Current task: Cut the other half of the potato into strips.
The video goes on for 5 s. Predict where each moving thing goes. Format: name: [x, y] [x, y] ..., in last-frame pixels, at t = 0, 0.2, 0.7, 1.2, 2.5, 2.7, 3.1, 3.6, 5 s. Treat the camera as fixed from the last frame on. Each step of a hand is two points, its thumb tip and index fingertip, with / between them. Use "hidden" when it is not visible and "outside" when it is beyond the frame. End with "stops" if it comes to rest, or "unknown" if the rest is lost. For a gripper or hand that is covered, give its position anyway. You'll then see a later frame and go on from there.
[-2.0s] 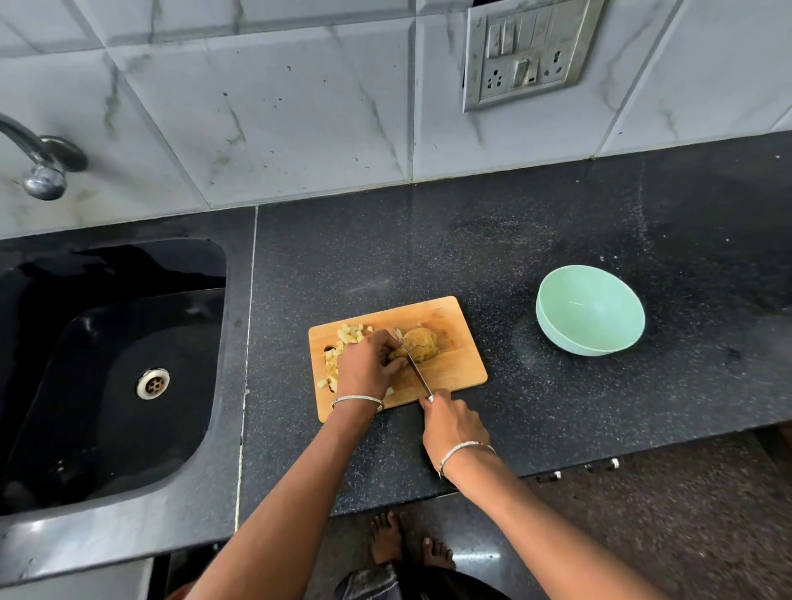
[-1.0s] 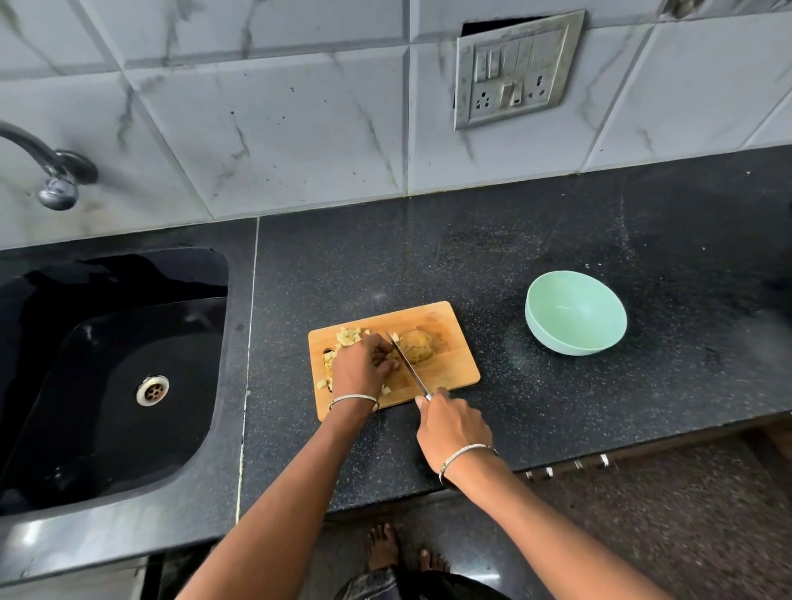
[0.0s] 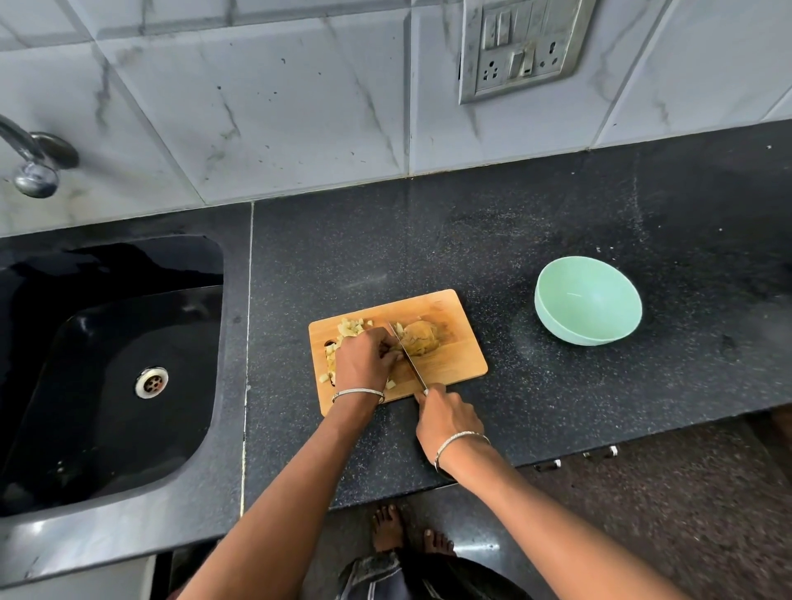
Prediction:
kitchen knife with black handle: [415, 369] [426, 390] [429, 383] [421, 379] [421, 372] [420, 373] [421, 375] [421, 376] [414, 374]
left hand: [396, 356]/[394, 348] [397, 357]/[394, 349] [397, 362]/[395, 346] [387, 358]/[392, 311] [389, 352]/[389, 318] [396, 356]/[390, 320] [400, 337]/[399, 319] [403, 339]/[402, 327] [385, 352]/[387, 342]
right hand: [423, 392]/[434, 396] [435, 412]/[447, 420] [437, 405]/[450, 416] [428, 399]/[442, 408] [430, 394]/[443, 403] [427, 393]/[439, 405] stops

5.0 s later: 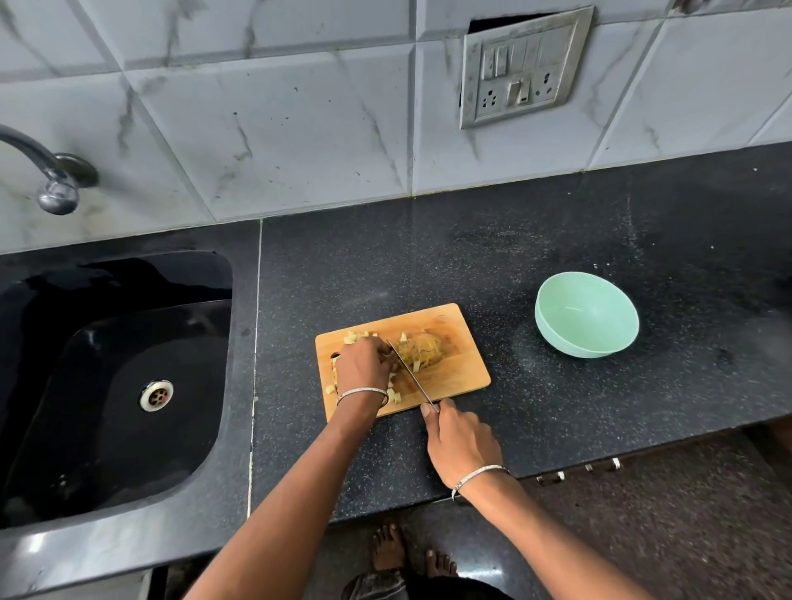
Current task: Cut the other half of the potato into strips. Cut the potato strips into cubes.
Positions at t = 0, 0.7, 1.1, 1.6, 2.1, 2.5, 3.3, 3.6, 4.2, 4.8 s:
kitchen knife with black handle: [418, 385] [411, 379] [414, 383] [417, 387] [418, 397] [426, 407] [461, 333] [436, 321] [461, 311] [461, 336]
sliced potato half: [424, 349] [424, 349] [424, 349] [424, 349] [424, 349] [424, 349] [421, 351] [420, 349] [449, 339] [440, 346]
left hand: [390, 363]/[391, 354] [385, 365]/[393, 362] [390, 367]/[395, 366] [395, 373]/[397, 366] [394, 368]/[393, 361] [396, 370]/[395, 363] [418, 377]/[404, 328] [415, 372]/[404, 331] [445, 361]/[435, 323] [437, 361]/[425, 335]
right hand: [427, 402]/[438, 415] [425, 399]/[431, 402] [422, 403]/[433, 409] [423, 403]/[435, 412] [428, 418]/[439, 435] [436, 424]/[447, 445] [447, 374]/[461, 359] [430, 371]/[441, 347] [455, 359]/[467, 335] [449, 367]/[459, 365]

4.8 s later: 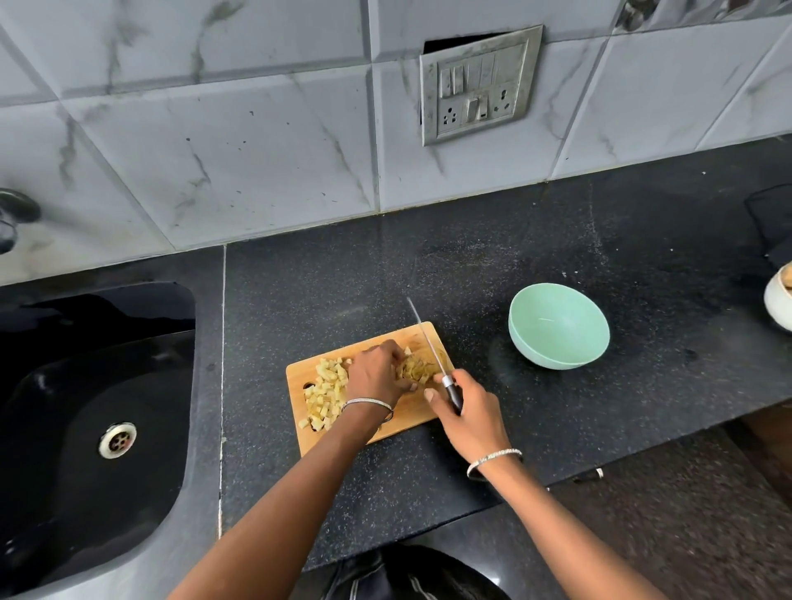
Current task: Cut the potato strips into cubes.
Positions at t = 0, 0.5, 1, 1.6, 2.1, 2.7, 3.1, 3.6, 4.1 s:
kitchen knife with black handle: [437, 358] [443, 394] [437, 402] [419, 402] [424, 395] [412, 406] [404, 398] [405, 400] [410, 408]
bunch of potato strips: hidden hidden [397, 368] [392, 371] [386, 376] stops
left hand: [415, 384]/[402, 357] [419, 376]/[409, 353] [410, 382]/[401, 362] [398, 388]/[394, 366] [392, 393]/[376, 365] [392, 397]/[377, 369] [389, 394]/[382, 375] stops
right hand: [427, 392]/[438, 388] [441, 422]/[445, 423] [436, 429]/[439, 425] [423, 423]/[430, 436] [424, 415]/[434, 432] [416, 418]/[424, 435] stops

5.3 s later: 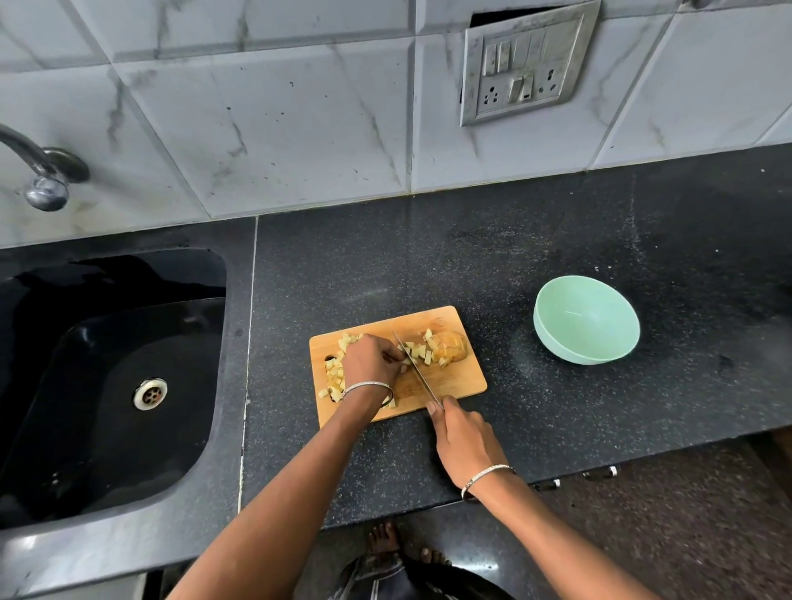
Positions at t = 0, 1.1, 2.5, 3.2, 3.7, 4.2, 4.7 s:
left hand: [404, 369]/[404, 360] [394, 374]/[392, 364] [382, 372]/[388, 363] [388, 361]/[391, 356] [380, 356]/[380, 352] [382, 360]/[383, 357] [382, 363]/[381, 368]
right hand: [431, 401]/[440, 418] [426, 399]/[433, 421] [427, 403]/[431, 429] stops

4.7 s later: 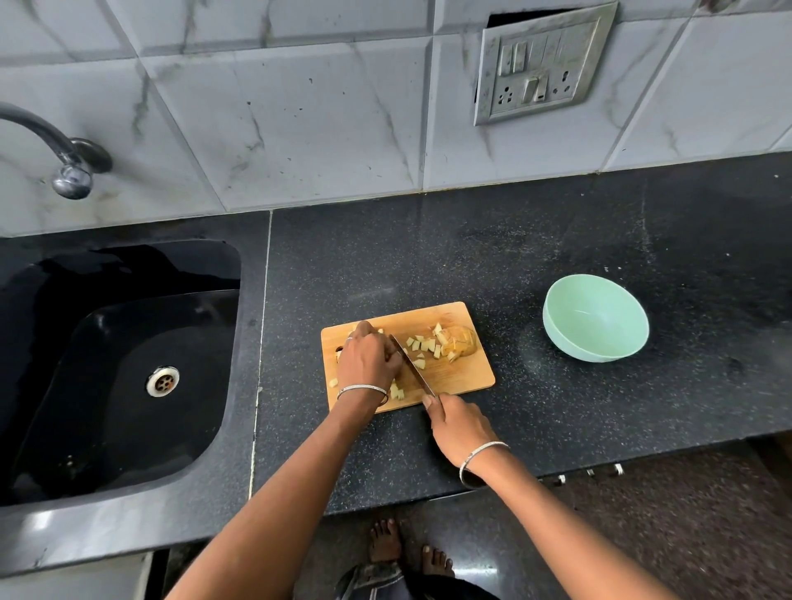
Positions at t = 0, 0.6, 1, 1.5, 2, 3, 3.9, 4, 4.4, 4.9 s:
kitchen knife with black handle: [420, 376] [436, 371] [438, 380] [432, 383] [427, 386] [440, 375] [451, 373] [449, 372] [443, 373] [440, 387]
left hand: [392, 355]/[391, 360] [399, 358]/[405, 352] [415, 361]/[408, 355] [406, 365]/[404, 358] [399, 359]/[397, 362] [401, 356]/[401, 347] [374, 325]/[391, 324] [378, 336]/[390, 338] [399, 346]/[397, 346] [408, 363]/[402, 358]
right hand: [426, 395]/[434, 420] [445, 388]/[449, 418] [449, 400]/[456, 428] [439, 402]/[452, 425] [433, 403]/[442, 420] [448, 392]/[458, 421] [458, 391]/[463, 415] [458, 392]/[463, 415] [454, 396]/[463, 422] [447, 404]/[461, 433]

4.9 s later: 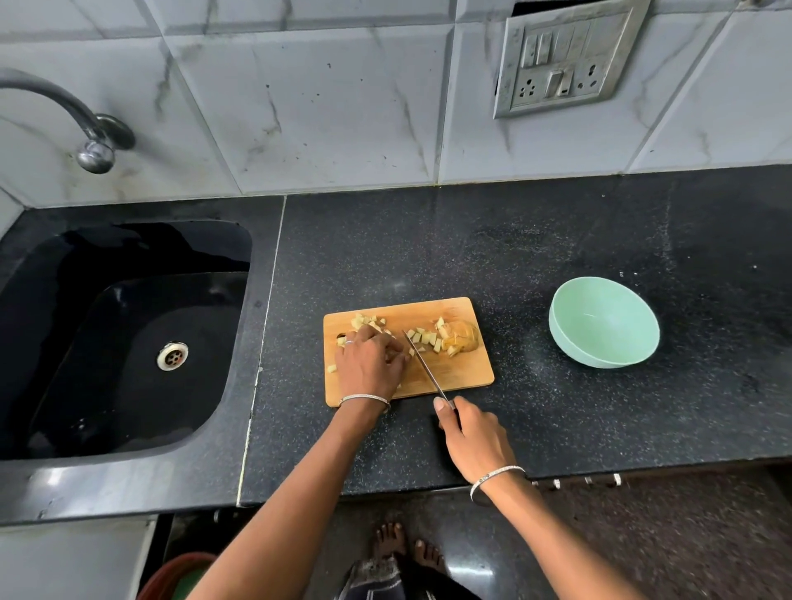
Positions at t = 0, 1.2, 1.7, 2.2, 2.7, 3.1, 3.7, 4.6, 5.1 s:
kitchen knife with black handle: [434, 380] [425, 384] [421, 377] [443, 365] [441, 358] [433, 360] [419, 369] [420, 365] [426, 372]
left hand: [405, 354]/[399, 349] [393, 342]/[389, 346] [383, 345]/[399, 330] [412, 333]/[403, 328] [415, 338]/[408, 328] [403, 331]/[403, 326] [392, 328]/[394, 331] stops
right hand: [439, 397]/[452, 428] [429, 400]/[439, 431] [429, 396]/[439, 434] [449, 382]/[454, 416] [447, 377]/[450, 408] [436, 376]/[443, 408] [421, 382]/[429, 408] [421, 380]/[430, 405] [434, 391]/[444, 410]

